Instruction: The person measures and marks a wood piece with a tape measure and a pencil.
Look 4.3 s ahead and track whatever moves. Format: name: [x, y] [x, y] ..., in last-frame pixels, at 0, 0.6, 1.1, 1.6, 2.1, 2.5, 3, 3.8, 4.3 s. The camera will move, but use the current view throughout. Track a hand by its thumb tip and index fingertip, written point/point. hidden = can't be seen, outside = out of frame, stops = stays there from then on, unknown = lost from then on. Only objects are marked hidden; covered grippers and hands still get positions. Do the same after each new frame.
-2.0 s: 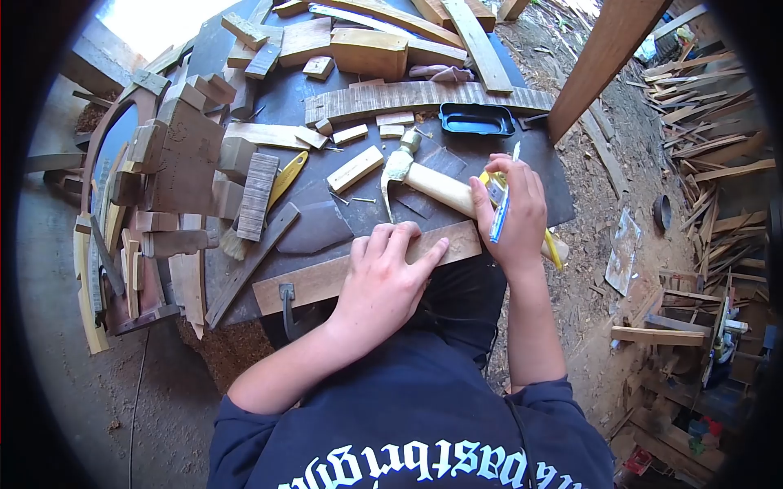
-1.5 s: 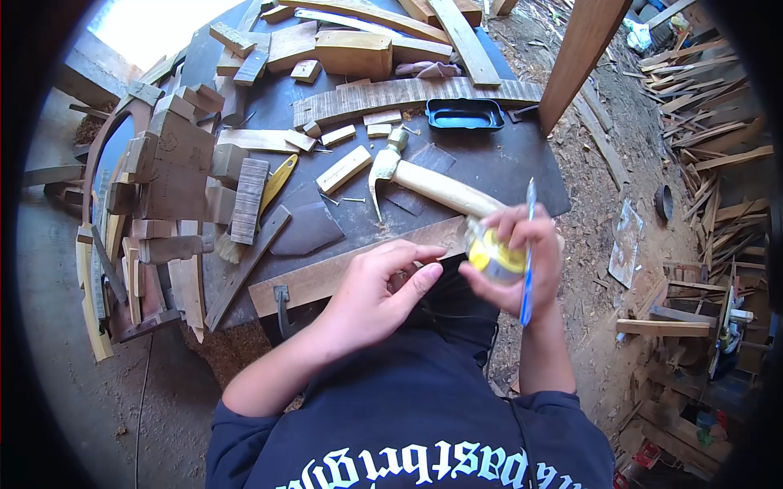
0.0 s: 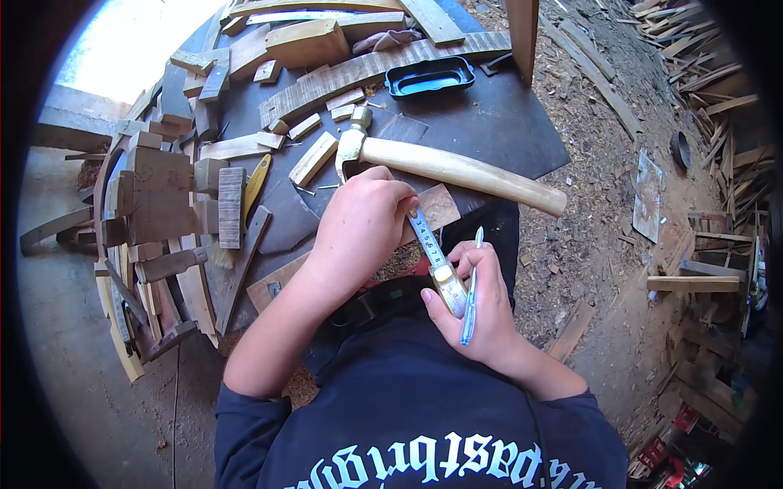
yellow tape measure: [450, 291] [460, 282] [464, 280] [463, 279] [460, 275] [457, 272] [455, 272] [463, 267] [463, 265]
blue pen: [472, 293] [482, 283] [485, 280] [485, 279] [482, 275] [479, 272] [477, 273] [487, 269] [488, 267]
right hand: [426, 294]/[461, 271] [433, 286]/[468, 262] [435, 285]/[468, 256] [436, 282]/[468, 254] [434, 278]/[465, 251] [429, 278]/[461, 250] [428, 279]/[460, 251] [439, 271]/[466, 247] [440, 269]/[466, 247]

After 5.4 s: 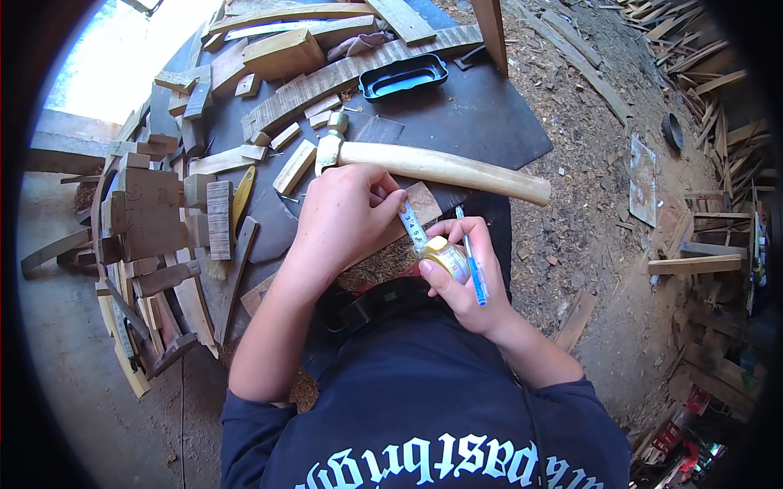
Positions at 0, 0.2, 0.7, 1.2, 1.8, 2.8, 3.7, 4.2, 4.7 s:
yellow tape measure: [447, 259] [445, 259] [455, 264] [286, 257] [121, 80] [118, 125] [435, 299] [457, 293] [463, 289]
blue pen: [472, 259] [471, 259] [486, 268] [332, 204] [176, 47] [147, 89] [471, 302] [486, 299] [495, 298]
right hand: [422, 264]/[448, 240] [421, 265]/[446, 241] [434, 267]/[456, 235] [291, 303]/[287, 188] [122, 74]/[129, 58] [114, 121]/[122, 105] [420, 330]/[455, 296] [437, 320]/[474, 292] [444, 317]/[482, 293]

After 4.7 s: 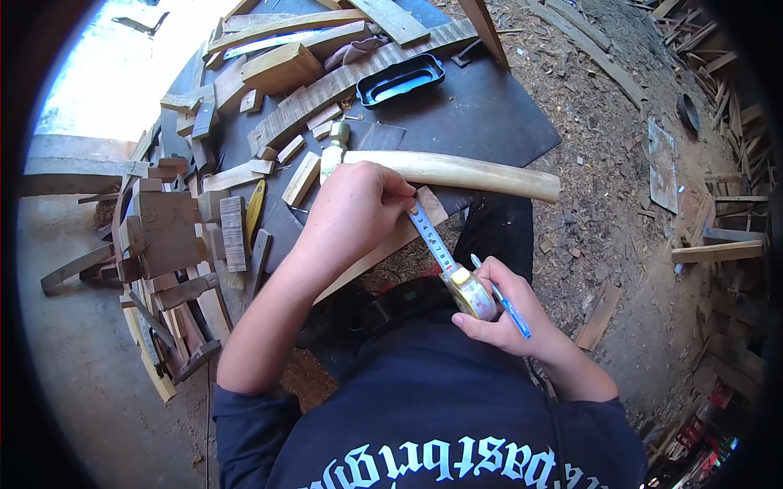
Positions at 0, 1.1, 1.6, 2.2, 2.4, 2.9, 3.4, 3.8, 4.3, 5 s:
yellow tape measure: [471, 293] [466, 282] [461, 278] [455, 279] [435, 271] [427, 269] [427, 268] [429, 268] [431, 241] [205, 276]
blue pen: [504, 301] [498, 291] [493, 287] [488, 290] [482, 290] [479, 220] [468, 217] [481, 253] [466, 267] [223, 258]
left hand: [404, 205]/[405, 195] [401, 204]/[401, 196] [402, 205]/[401, 196] [402, 206]/[401, 198] [402, 205]/[402, 197] [402, 206]/[401, 198] [400, 204]/[399, 198] [401, 205]/[400, 199] [391, 205]/[396, 195] [173, 273]/[178, 244]
right hand: [452, 322]/[490, 296] [446, 310]/[483, 287] [440, 306]/[480, 284] [433, 307]/[476, 283] [435, 302]/[466, 279] [449, 211]/[440, 201] [428, 211]/[425, 201] [434, 238]/[439, 228] [418, 265]/[443, 245] [224, 310]/[189, 251]

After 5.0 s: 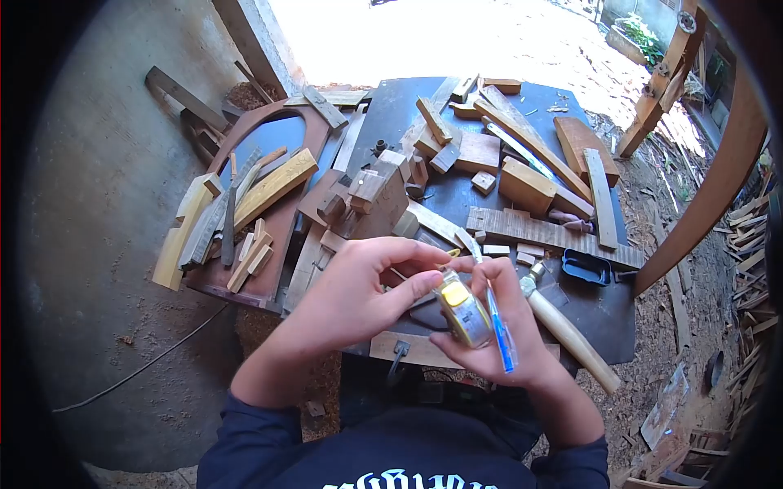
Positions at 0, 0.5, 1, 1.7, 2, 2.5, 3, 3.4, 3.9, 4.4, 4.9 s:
yellow tape measure: [464, 313] [461, 261] [505, 276] [511, 313] [500, 322] [516, 316] [517, 319] [514, 321] [500, 318] [496, 318] [459, 242]
blue pen: [497, 318] [491, 260] [518, 279] [519, 323] [512, 334] [531, 326] [532, 331] [531, 335] [517, 330] [512, 327] [482, 244]
wooden block assembly: [373, 208] [373, 208] [373, 208] [373, 208] [373, 208] [383, 221] [385, 219] [390, 234] [400, 250] [403, 248] [396, 239]
left hand: [437, 284]/[443, 263] [376, 202]/[386, 194] [415, 210]/[424, 192] [434, 283]/[453, 261] [444, 314]/[466, 291] [377, 208]/[353, 153] [371, 217]/[355, 191] [369, 231]/[369, 195] [354, 263]/[377, 203] [378, 240]/[390, 191] [373, 231]/[382, 203]
right hand: [436, 340]/[473, 288] [451, 272]/[445, 243] [483, 282]/[478, 256] [483, 324]/[489, 282] [464, 335]/[476, 290] [481, 322]/[493, 283] [487, 328]/[494, 289] [488, 328]/[498, 291] [475, 327]/[483, 292] [469, 324]/[480, 288] [432, 258]/[460, 224]

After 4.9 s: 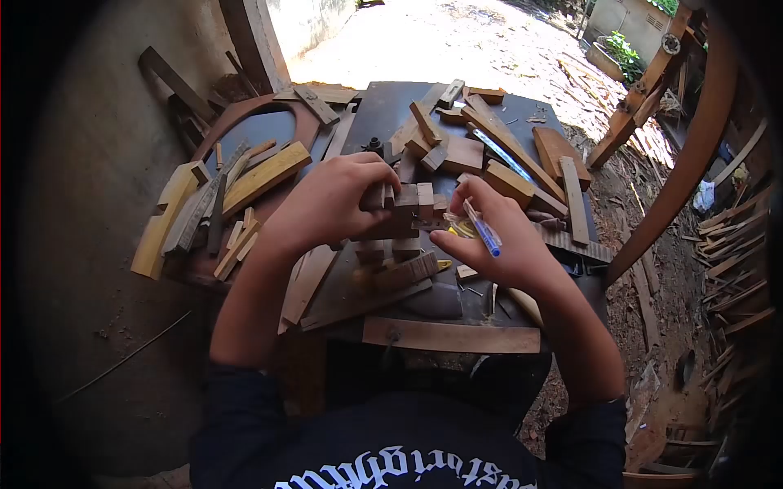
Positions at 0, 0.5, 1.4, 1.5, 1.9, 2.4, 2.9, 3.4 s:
yellow tape measure: [461, 225] [436, 224] [438, 223] [437, 223] [513, 278] [556, 363] [562, 355] [560, 357]
blue pen: [481, 227] [452, 229] [451, 230] [452, 228] [532, 287] [568, 366] [573, 359] [583, 354]
left hand: [380, 215]/[391, 189] [381, 219]/[392, 189] [391, 218]/[389, 199] [391, 218]/[390, 199] [416, 229]/[422, 195] [505, 360]/[512, 343] [521, 362]/[525, 352] [519, 363]/[522, 356]
right hand: [438, 238]/[461, 210] [418, 233]/[440, 202] [417, 232]/[441, 201] [418, 232]/[441, 201] [488, 279]/[513, 258] [543, 369]/[558, 353] [550, 365]/[563, 348] [554, 357]/[566, 345]

